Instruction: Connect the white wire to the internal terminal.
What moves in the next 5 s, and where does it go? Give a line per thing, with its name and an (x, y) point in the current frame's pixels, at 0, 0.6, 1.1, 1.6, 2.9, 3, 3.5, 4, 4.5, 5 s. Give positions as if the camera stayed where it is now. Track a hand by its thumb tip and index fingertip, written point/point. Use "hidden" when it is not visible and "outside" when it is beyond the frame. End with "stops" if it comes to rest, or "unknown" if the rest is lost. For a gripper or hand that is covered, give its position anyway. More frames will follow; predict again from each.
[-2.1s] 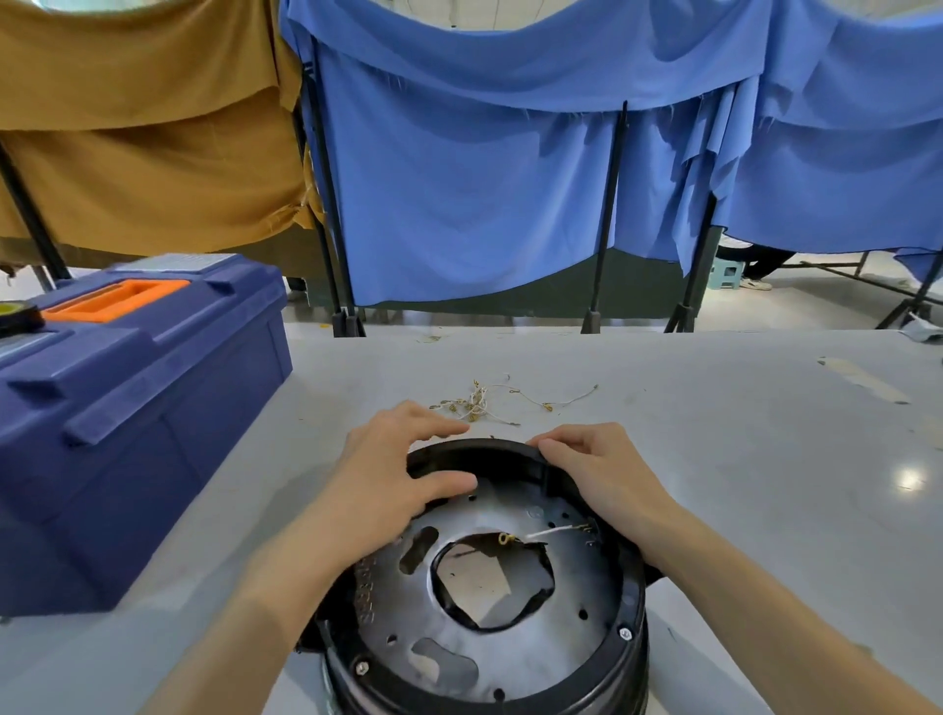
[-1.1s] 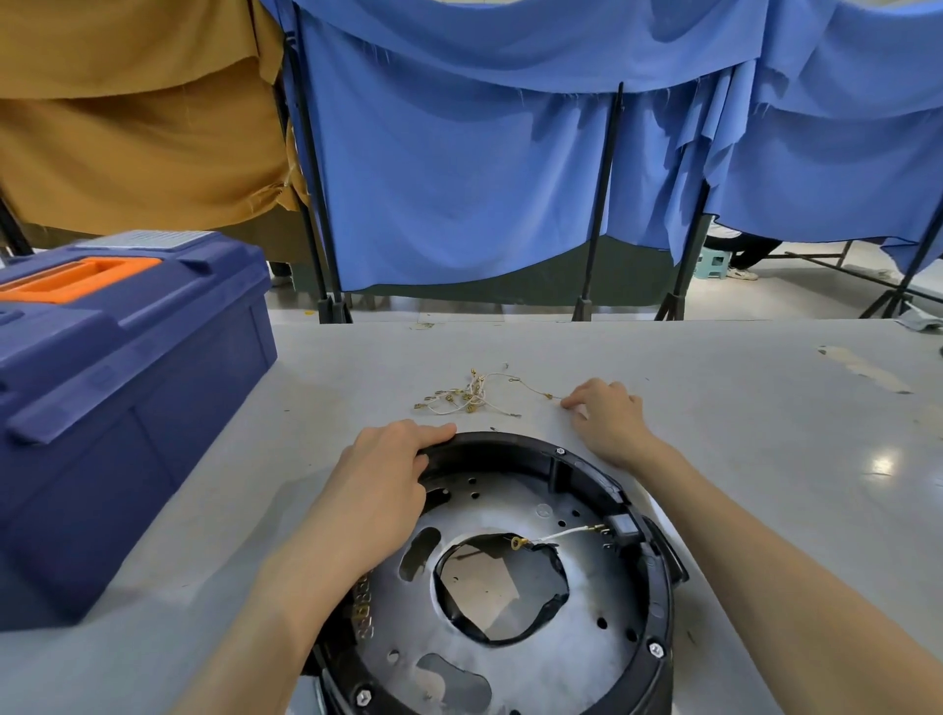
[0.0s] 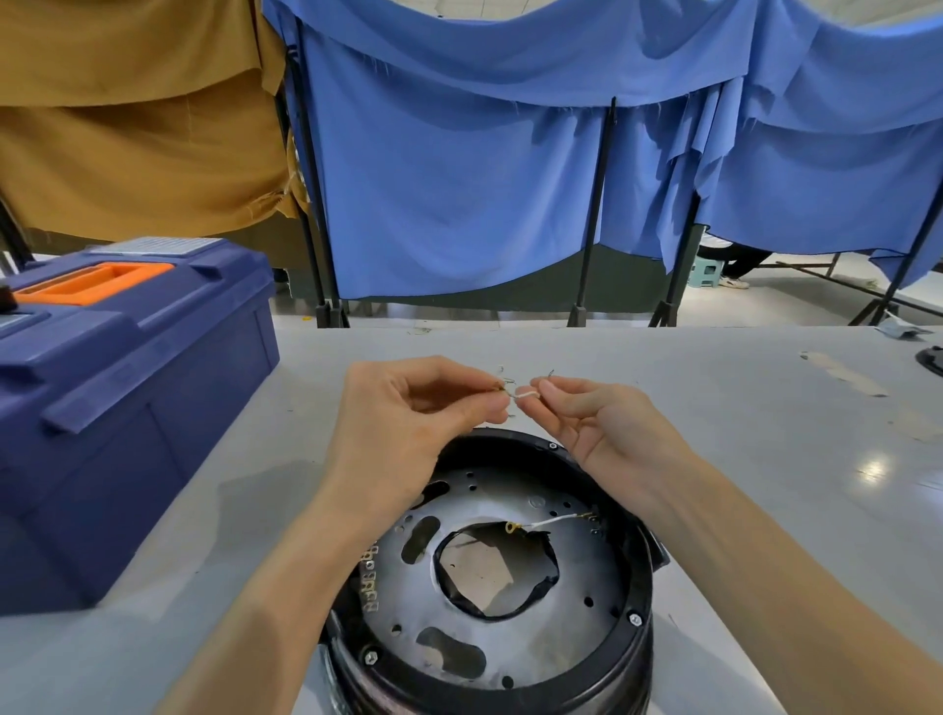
round black cooker base: (491, 578) (491, 578) (491, 578) (481, 583) (481, 589) (481, 590) (480, 590) (478, 593) (484, 583) (522, 571)
short white wire with brass terminals: (528, 392) (547, 396) (528, 441) (568, 512) (581, 515) (582, 515) (584, 517) (579, 519) (573, 521) (566, 529)
left hand: (508, 404)/(505, 383) (542, 413)/(550, 404) (522, 446)/(534, 449) (564, 505)/(562, 520) (579, 506)/(584, 517) (577, 507)/(582, 518) (580, 509)/(582, 520) (585, 508)/(582, 520) (583, 507)/(565, 503) (444, 414)/(446, 422)
right hand: (535, 397)/(529, 389) (519, 416)/(510, 430) (537, 443)/(542, 445) (520, 424)/(499, 417) (529, 432)/(499, 425) (531, 432)/(499, 425) (530, 432)/(499, 426) (530, 436)/(503, 426) (519, 448)/(503, 430) (569, 455)/(549, 439)

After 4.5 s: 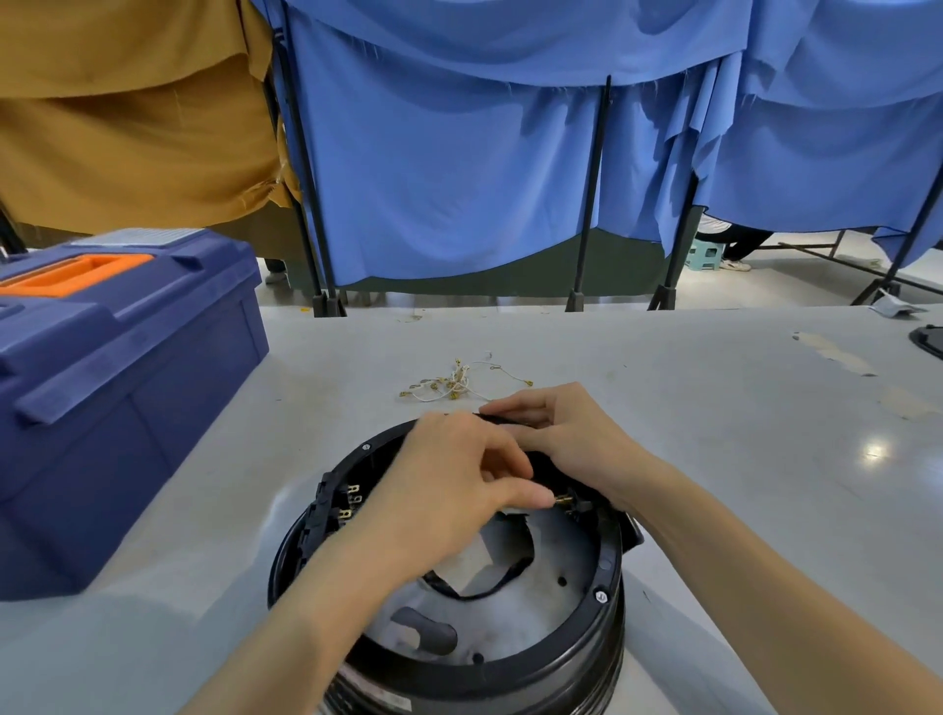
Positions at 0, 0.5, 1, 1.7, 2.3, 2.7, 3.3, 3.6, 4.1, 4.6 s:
round black cooker base: (460, 563) (497, 551) (502, 550) (503, 542) (503, 541) (501, 540) (504, 540) (504, 552) stops
long white wire with brass terminals: (504, 372) (504, 372) (504, 372) (504, 372) (504, 372) (504, 372) (497, 305) (526, 296) (547, 344) (518, 355)
white wire harness with several brass connectors: (427, 389) (427, 389) hidden hidden hidden (443, 381) (438, 337) (484, 332) (484, 330) (455, 365)
left hand: (555, 488)/(538, 484) (424, 400)/(427, 408) (464, 413)/(477, 388) (464, 397)/(472, 375) (439, 367)/(443, 347) (442, 405)/(454, 389) (435, 340)/(451, 336) (478, 350)/(499, 333) (503, 407)/(526, 370) (509, 381)/(474, 319)
right hand: (499, 432)/(483, 415) (548, 438)/(528, 423) (547, 435)/(529, 425) (547, 437)/(529, 425) (549, 435)/(529, 425) (549, 435)/(529, 423) (540, 429)/(529, 423) (539, 332)/(518, 362) (548, 343)/(543, 345) (526, 350)/(524, 354)

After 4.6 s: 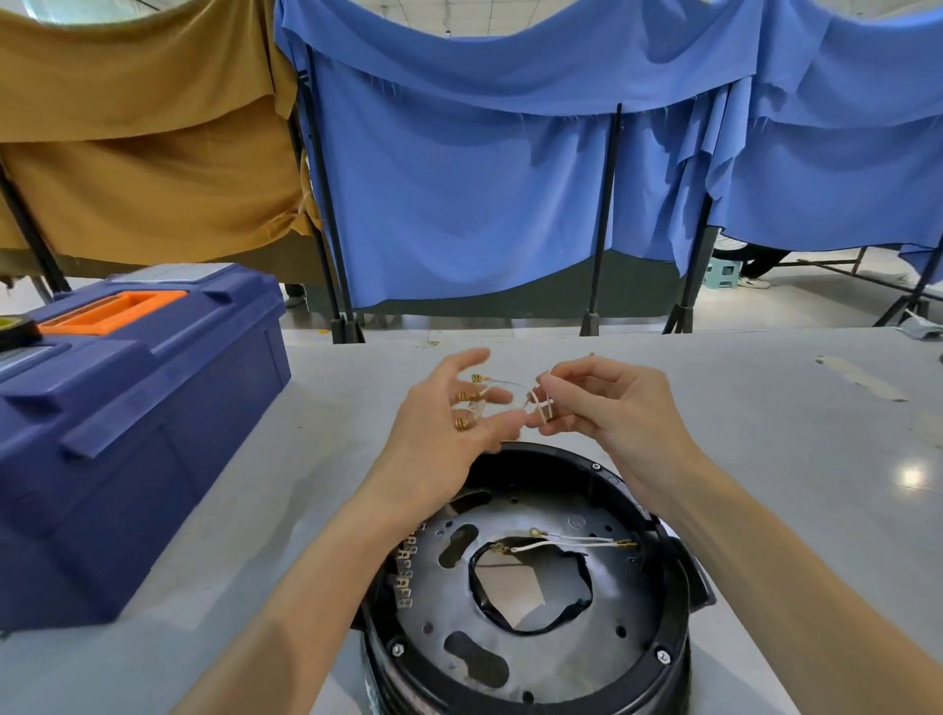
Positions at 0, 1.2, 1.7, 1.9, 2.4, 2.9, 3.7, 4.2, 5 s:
long white wire with brass terminals: (539, 404) (548, 402) (526, 412) (543, 392) (568, 414) (545, 418) (555, 443) (562, 454) (631, 565)
white wire harness with several brass connectors: (474, 398) (473, 503) (448, 477) (430, 495) (481, 469) (451, 465) (337, 500) (331, 525) (320, 574)
left hand: (527, 414)/(492, 351) (538, 422)/(522, 410) (496, 399)/(505, 410) (494, 422)/(495, 429) (522, 433)/(513, 460) (510, 440)/(501, 466) (552, 434)/(543, 440) (534, 428)/(537, 454) (618, 549)/(614, 564)
right hand: (544, 383)/(542, 386) (547, 358)/(541, 364) (570, 343)/(543, 394) (567, 358)/(549, 378) (563, 379)/(570, 380) (575, 359)/(559, 380) (542, 421)/(537, 426) (569, 435)/(558, 446) (534, 436)/(531, 443)

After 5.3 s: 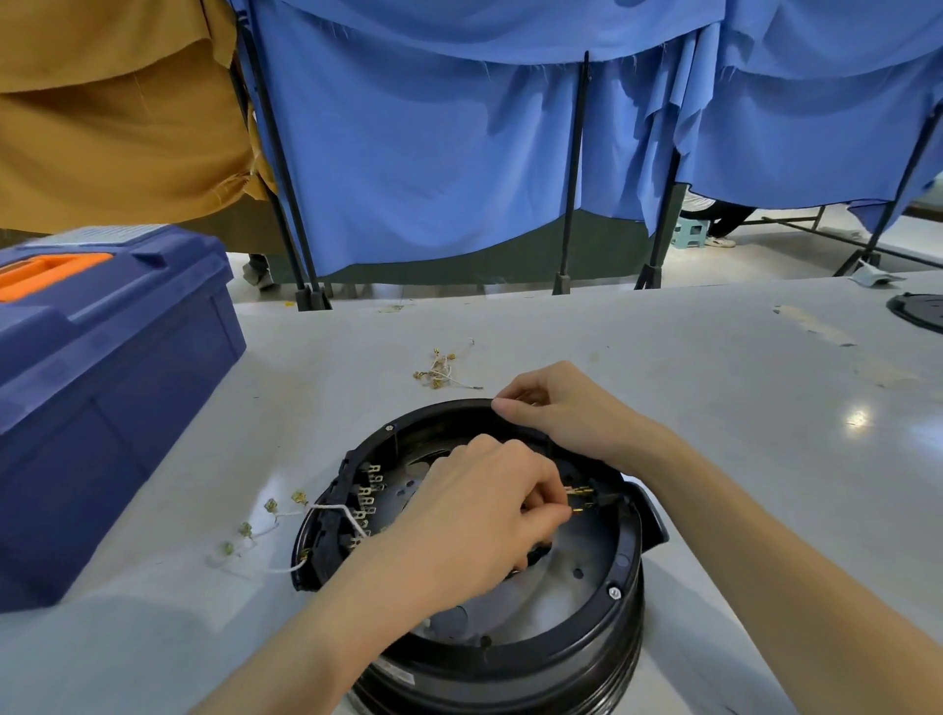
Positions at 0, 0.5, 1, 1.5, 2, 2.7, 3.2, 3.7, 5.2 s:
round black cooker base: (479, 550) (479, 551) (480, 558) (480, 558) (479, 558) (477, 560) (477, 558) (477, 555) (514, 559)
long white wire with brass terminals: (573, 509) (577, 505) (580, 507) (582, 504) (578, 510) hidden hidden (586, 511) (556, 472)
white wire harness with several brass connectors: (280, 516) (280, 516) (280, 516) (280, 516) (280, 516) (280, 516) (280, 516) (280, 516) (447, 427)
left hand: (573, 500)/(563, 517) (571, 494)/(567, 509) (570, 494)/(568, 512) (583, 489)/(574, 483) (576, 482)/(576, 473) (524, 506)/(538, 523) (531, 520)/(546, 528) (552, 525)/(543, 529) (491, 440)/(482, 402)
right hand: (493, 401)/(492, 416) (494, 399)/(490, 411) (494, 398)/(492, 410) (493, 398)/(491, 410) (493, 397)/(491, 410) (494, 397)/(493, 411) (495, 399)/(493, 409) (496, 398)/(495, 411) (486, 443)/(480, 454)

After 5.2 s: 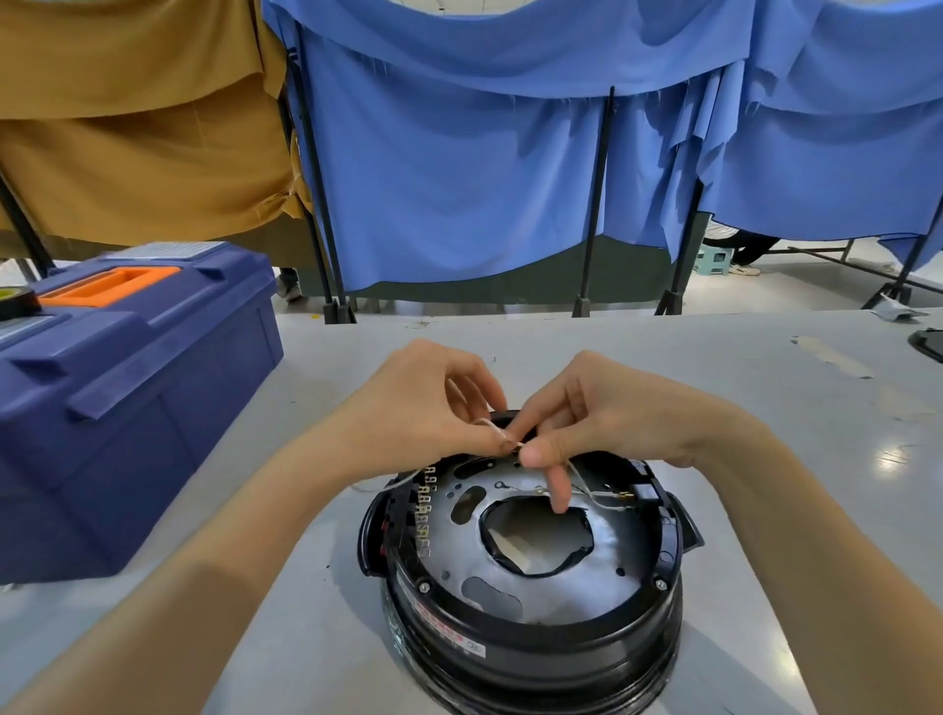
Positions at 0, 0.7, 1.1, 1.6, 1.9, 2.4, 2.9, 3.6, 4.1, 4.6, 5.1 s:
long white wire with brass terminals: (572, 469) (593, 432) (575, 465) (569, 522) (553, 523) stops
white wire harness with several brass connectors: (479, 427) (455, 407) (449, 422) (442, 447) (461, 430) (472, 404) (504, 430) (526, 444) (511, 506) (480, 522) (470, 523)
left hand: (513, 445)/(506, 411) (465, 404)/(478, 427) (433, 408)/(452, 405) (456, 448)/(461, 435) (487, 443)/(480, 414) (440, 364)/(464, 379) (498, 448)/(487, 462) (539, 499)/(526, 493) (419, 442)/(417, 460) (406, 456)/(401, 470) (404, 459)/(405, 490)
right hand: (509, 447)/(503, 458) (547, 413)/(524, 363) (515, 448)/(510, 434) (492, 550)/(532, 518) (487, 431)/(480, 408) (494, 434)/(508, 431) (525, 424)/(528, 426) (514, 429)/(513, 424) (483, 483)/(483, 481) (463, 493)/(458, 490) (463, 494)/(456, 492)

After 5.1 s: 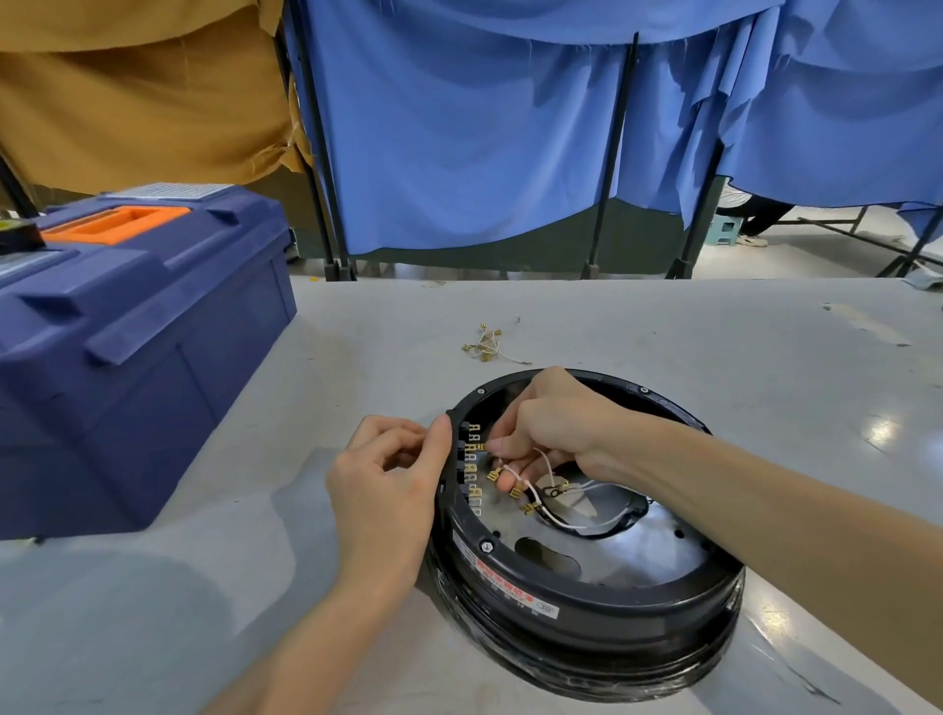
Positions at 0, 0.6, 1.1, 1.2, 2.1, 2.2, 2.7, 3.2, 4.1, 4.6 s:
white wire harness with several brass connectors: (519, 484) (511, 477) (509, 480) (507, 480) (509, 487) (507, 489) (498, 499) (491, 496) (494, 488) (496, 485)
left hand: (448, 416)/(449, 448) (443, 418)/(447, 460) (443, 417)/(445, 462) (442, 418)/(446, 462) (456, 435)/(451, 451) (455, 436)/(453, 456) (446, 436)/(450, 467) (448, 436)/(443, 449) (445, 440)/(450, 484) (448, 438)/(455, 461)
right hand: (504, 455)/(498, 452) (511, 439)/(492, 445) (507, 430)/(484, 430) (507, 439)/(481, 439) (484, 461)/(501, 463) (489, 459)/(518, 474) (486, 471)/(496, 480) (486, 471)/(504, 486) (499, 473)/(500, 485) (505, 461)/(510, 476)

